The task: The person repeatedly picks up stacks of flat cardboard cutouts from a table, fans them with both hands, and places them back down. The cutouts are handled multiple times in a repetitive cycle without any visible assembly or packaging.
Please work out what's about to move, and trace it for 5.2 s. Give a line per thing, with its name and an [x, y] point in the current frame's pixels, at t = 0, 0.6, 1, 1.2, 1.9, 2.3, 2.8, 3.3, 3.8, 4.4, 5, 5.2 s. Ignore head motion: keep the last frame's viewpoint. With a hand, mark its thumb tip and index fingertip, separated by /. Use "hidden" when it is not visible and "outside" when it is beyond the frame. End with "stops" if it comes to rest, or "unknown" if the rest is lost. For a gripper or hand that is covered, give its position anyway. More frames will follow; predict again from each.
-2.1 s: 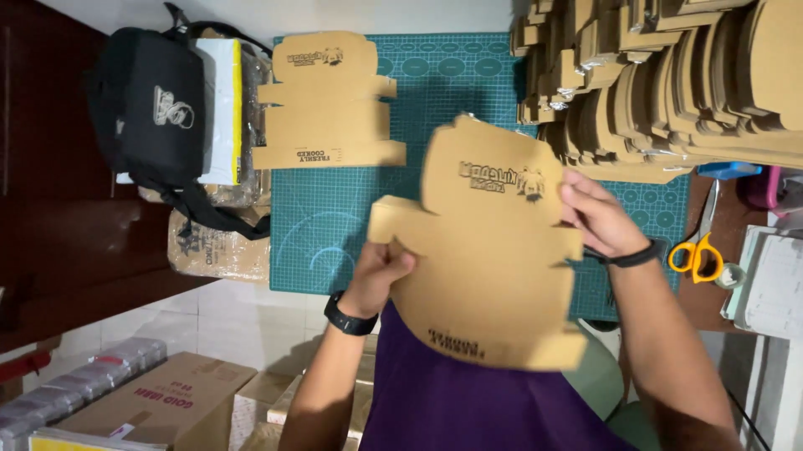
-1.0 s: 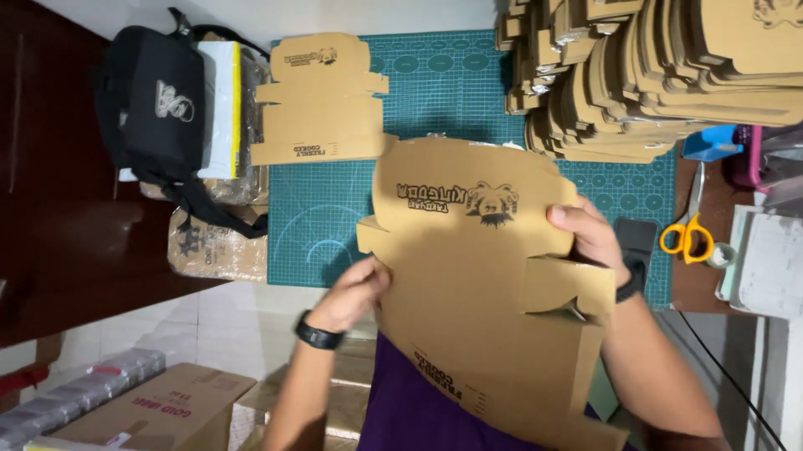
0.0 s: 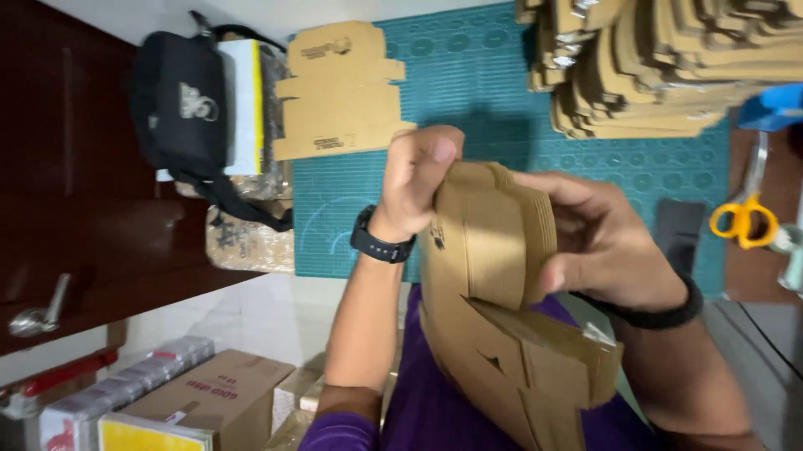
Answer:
stack of flat cardboard box cutouts: [502, 301] [464, 295] [459, 294] [465, 294] [488, 298] [488, 300] [484, 305] [484, 298] [482, 301] [486, 297] stops
left hand: [452, 138]/[428, 177] [387, 142]/[405, 184] [391, 135]/[412, 181] [398, 135]/[414, 180] [429, 130]/[426, 170] [423, 133]/[418, 169] [423, 133]/[421, 171] [428, 136]/[424, 173] [422, 138]/[421, 173] [427, 134]/[426, 173] [427, 134]/[424, 172] [432, 131]/[425, 170]
right hand: [546, 279]/[507, 178] [483, 298]/[440, 195] [482, 290]/[441, 188] [492, 286]/[450, 181] [502, 294]/[540, 246] [506, 293]/[538, 248] [528, 248]/[516, 206] [516, 300]/[538, 222] [514, 265]/[552, 176] [528, 293]/[549, 217] [534, 243]/[561, 155] [540, 260]/[543, 231]

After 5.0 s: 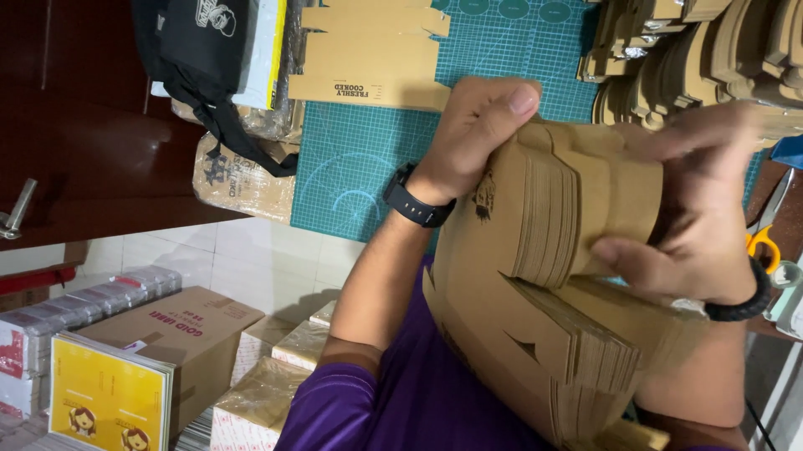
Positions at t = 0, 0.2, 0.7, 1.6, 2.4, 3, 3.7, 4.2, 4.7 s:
stack of flat cardboard box cutouts: [546, 282] [544, 282] [542, 284] [541, 282] [529, 288] [472, 285] [370, 270] [356, 247] [345, 232]
left hand: [530, 91]/[496, 136] [538, 90]/[499, 135] [536, 93]/[503, 139] [529, 95]/[495, 139] [507, 99]/[505, 149] [434, 104]/[441, 149] [294, 70]/[350, 124] [318, 41]/[397, 9] [286, 26]/outside
right hand: [602, 237]/[666, 148] [605, 256]/[612, 225] [566, 289]/[616, 232] [586, 233]/[602, 194] [556, 292]/[602, 223] [511, 292]/[541, 216] [409, 261]/[449, 210] [391, 259]/[416, 172] [379, 225]/[404, 150]

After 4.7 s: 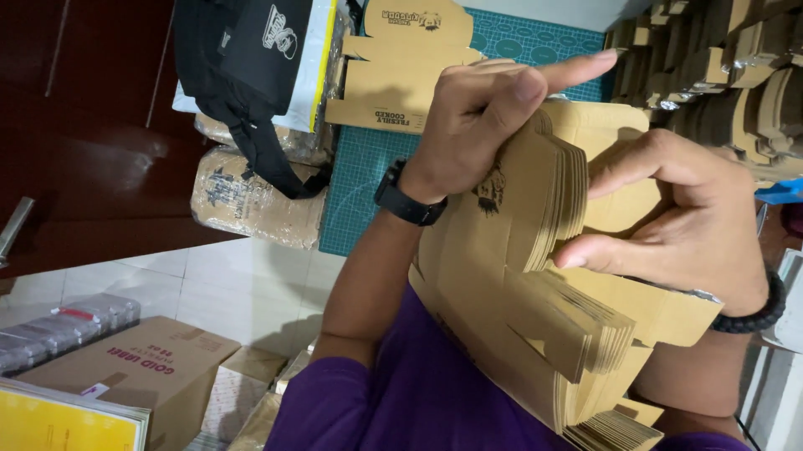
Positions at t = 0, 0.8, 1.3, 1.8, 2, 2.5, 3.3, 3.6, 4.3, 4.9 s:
stack of flat cardboard box cutouts: [542, 269] [574, 303] [606, 308] [625, 306] [626, 306] [621, 297] [617, 292] [621, 299] [574, 275] [549, 265]
left hand: [536, 82]/[596, 54] [616, 120]/[670, 78] [660, 130]/[720, 96] [676, 126]/[731, 96] [688, 129]/[671, 168] [681, 123]/[716, 125] [666, 114]/[681, 139] [670, 125]/[717, 96] [628, 114]/[547, 147] [585, 91]/[576, 98]
right hand: [563, 263]/[597, 194] [593, 297]/[632, 230] [626, 297]/[669, 247] [641, 283]/[694, 248] [657, 259]/[678, 242] [635, 296]/[685, 235] [622, 287]/[682, 238] [622, 289]/[681, 248] outside/[686, 192] [610, 311]/[600, 306]

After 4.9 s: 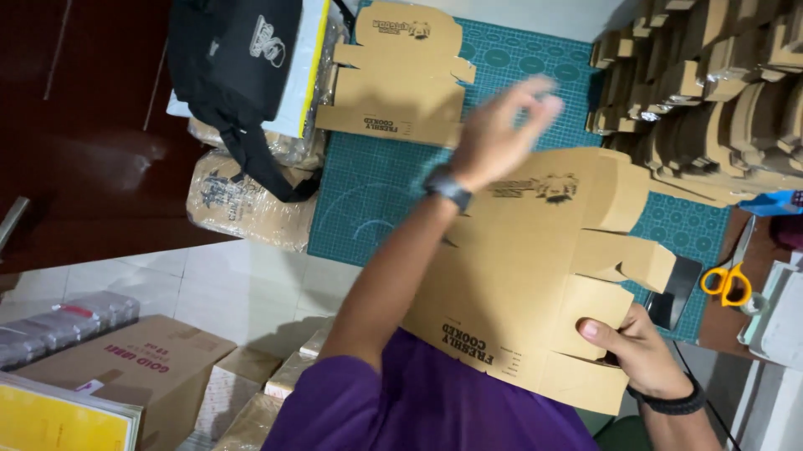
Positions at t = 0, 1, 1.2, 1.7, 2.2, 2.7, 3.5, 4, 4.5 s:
stack of flat cardboard box cutouts: [527, 276] [529, 232] [521, 227] [421, 105] [411, 87] [420, 79] [421, 86] [416, 85] [409, 79]
left hand: [554, 106]/[550, 112] [461, 242]/[448, 222] [458, 238]/[440, 229] [370, 139]/[353, 126] [346, 116]/[336, 93] [354, 123]/[351, 115] [347, 139]/[351, 125] [348, 137]/[349, 120] [370, 188]/[361, 147]
right hand: [584, 323]/[575, 318] [534, 266]/[552, 241] [530, 254]/[545, 250] [453, 137]/[467, 128] [443, 117]/[455, 113] [456, 159]/[460, 102] [460, 164]/[448, 116] [453, 161]/[448, 109] [698, 214]/[685, 218]

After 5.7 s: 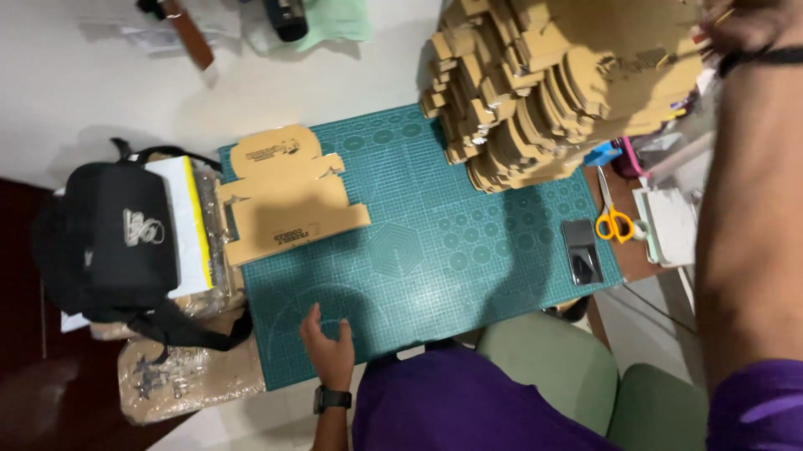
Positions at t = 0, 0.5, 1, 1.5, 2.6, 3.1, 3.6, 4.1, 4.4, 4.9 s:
stack of flat cardboard box cutouts: [621, 44] [551, 153] [493, 244] [444, 321] [452, 278] [444, 260] [433, 296] [444, 320] [435, 321] [445, 322]
left hand: [342, 321]/[315, 305] [299, 326]/[279, 306] [384, 301]/[334, 260] [411, 326]/[365, 293] [405, 306]/[378, 286] [401, 293]/[379, 286] [388, 303]/[377, 271] [370, 329]/[379, 287] [368, 333]/[383, 297] [368, 333]/[385, 303]

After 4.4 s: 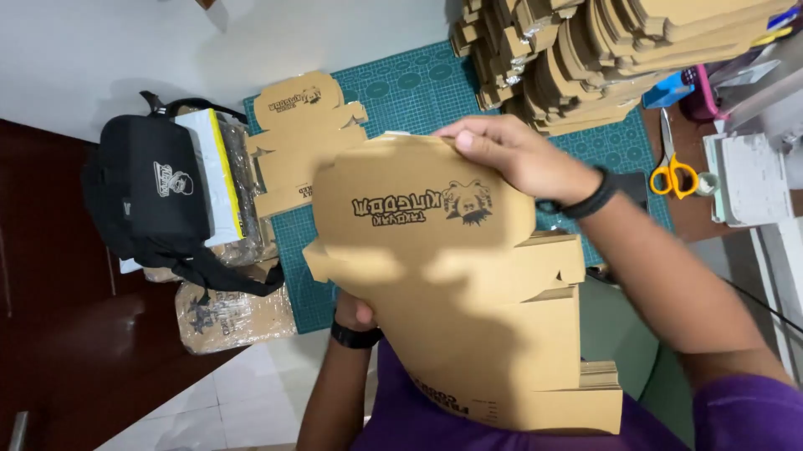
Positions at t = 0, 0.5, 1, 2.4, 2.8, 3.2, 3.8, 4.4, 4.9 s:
stack of flat cardboard box cutouts: [452, 276] [462, 279] [465, 302] [469, 311] [475, 303] [463, 315] [417, 367] [432, 364] [445, 354]
left hand: [382, 285]/[398, 250] [381, 286]/[400, 256] [315, 203]/[308, 175] [407, 142]/[403, 177] [398, 171]/[385, 192] [369, 200]/[381, 206] [279, 278]/[324, 254] [309, 263]/[357, 239] [323, 253]/[364, 232]
right hand: [455, 132]/[429, 140] [455, 147]/[447, 155] [438, 156]/[461, 174] [414, 176]/[455, 186] [544, 162]/[492, 147] [515, 283]/[454, 175] [464, 347]/[390, 246] [466, 362]/[475, 290] [477, 321]/[484, 268]

